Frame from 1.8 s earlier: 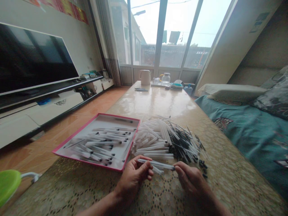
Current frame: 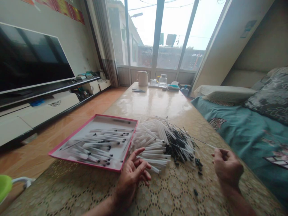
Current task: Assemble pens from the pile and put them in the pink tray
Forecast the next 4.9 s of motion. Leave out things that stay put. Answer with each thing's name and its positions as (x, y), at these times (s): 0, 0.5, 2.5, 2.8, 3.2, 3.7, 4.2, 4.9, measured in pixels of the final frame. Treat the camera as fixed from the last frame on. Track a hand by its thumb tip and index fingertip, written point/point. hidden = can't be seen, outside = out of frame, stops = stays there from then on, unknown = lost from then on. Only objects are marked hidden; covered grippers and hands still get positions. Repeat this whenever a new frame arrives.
white pen barrel: hidden hidden (161, 179) (159, 176) (160, 186) (160, 182) (166, 163) (156, 166)
left hand: (148, 161)/(144, 148) (146, 160)/(145, 153) (162, 184)/(163, 183) (155, 178)/(156, 175) (158, 187)/(151, 193) (158, 175)/(146, 193) (148, 154)/(145, 140) (151, 164)/(150, 164)
right hand: (215, 149)/(217, 150) (212, 150)/(214, 152) (168, 183)/(166, 180) (171, 180)/(171, 185) (164, 190)/(170, 194) (164, 186)/(170, 190) (170, 167)/(165, 164) (175, 167)/(176, 179)

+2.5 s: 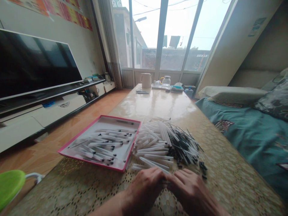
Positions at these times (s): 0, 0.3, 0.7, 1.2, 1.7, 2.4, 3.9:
white pen barrel: (164, 181) (162, 178) (162, 188) (162, 184) (169, 165) (158, 167) (157, 164)
left hand: (164, 185)/(165, 185) (158, 179)/(159, 177) (160, 189)/(154, 194) (161, 176)/(148, 194) (151, 155)/(148, 141) (154, 165)/(153, 165) (152, 162)/(150, 163)
right hand: (170, 186)/(169, 183) (173, 183)/(174, 188) (167, 192)/(173, 196) (167, 188)/(172, 193) (173, 169)/(168, 166) (178, 169)/(179, 182) (177, 170)/(176, 177)

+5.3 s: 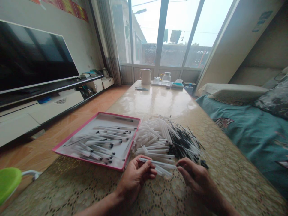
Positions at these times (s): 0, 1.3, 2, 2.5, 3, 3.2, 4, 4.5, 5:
thin pen refill: hidden (211, 146) (198, 147) (194, 149) (193, 150) (187, 150) hidden hidden hidden
white pen barrel: hidden hidden hidden hidden hidden (115, 133) (164, 181) (163, 190) (163, 187)
left hand: (152, 161)/(151, 162) (151, 160)/(141, 145) (160, 174)/(160, 167) (120, 146)/(123, 146) unknown
right hand: (180, 168)/(177, 170) (222, 152)/(225, 155) (206, 150)/(206, 150) (207, 153)/(206, 153) (205, 154)/(203, 152) (199, 157)/(197, 155) (171, 185)/(173, 189) (166, 194)/(174, 196) (166, 192)/(174, 193)

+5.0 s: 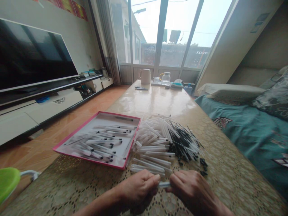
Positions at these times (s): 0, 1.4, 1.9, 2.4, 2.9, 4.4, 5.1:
white pen barrel: (164, 185) (176, 158) (164, 167) (157, 161) (156, 163) (156, 161) (154, 158)
left hand: (163, 176)/(150, 195) (151, 158)/(151, 164) (164, 176)/(163, 163) (152, 160)/(152, 158) (151, 160)/(151, 160) (151, 159)/(150, 158) (149, 156)/(148, 157)
right hand: (166, 189)/(174, 191) (180, 161)/(184, 167) (169, 173)/(169, 178) (178, 163)/(179, 177) (175, 166)/(175, 173) (176, 166)/(174, 171) (181, 160)/(178, 157)

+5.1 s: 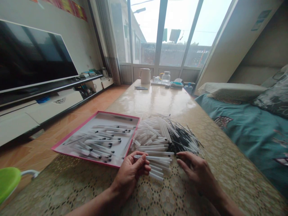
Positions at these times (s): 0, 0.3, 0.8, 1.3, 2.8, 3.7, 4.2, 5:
white pen barrel: (152, 158) (154, 160) (150, 152) stops
thin pen refill: hidden hidden (200, 143) (183, 146) hidden hidden hidden hidden
white pen barrel: hidden hidden hidden hidden (161, 166) (161, 174) (152, 167) (160, 163)
left hand: (147, 156)/(146, 156) (148, 156)/(147, 157) (147, 155)/(145, 148) (156, 169)/(155, 156) (151, 165)/(153, 167) (156, 176)/(157, 172) (152, 171)/(156, 168) (149, 165)/(153, 164)
right hand: (180, 159)/(177, 157) (175, 163)/(172, 164) (211, 145)/(211, 148) (187, 149)/(190, 149) (177, 170)/(174, 157) (170, 176)/(171, 181) (189, 153)/(188, 149) (178, 164)/(176, 167)

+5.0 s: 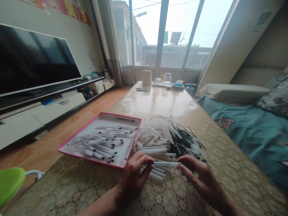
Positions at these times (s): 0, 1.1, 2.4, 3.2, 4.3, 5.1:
white pen barrel: (162, 164) (153, 162) (153, 162) (152, 160) (150, 151) (150, 154)
thin pen refill: hidden hidden hidden hidden (200, 143) (187, 146)
left hand: (152, 166)/(156, 165) (153, 162)/(154, 161) (154, 161)/(154, 161) (151, 158)/(151, 158) (152, 156)/(150, 145) (161, 214)/(173, 201)
right hand: (181, 166)/(178, 168) (174, 170)/(175, 181) (172, 171)/(172, 177) (180, 161)/(179, 157) (211, 149)/(212, 153) (196, 153)/(196, 151)

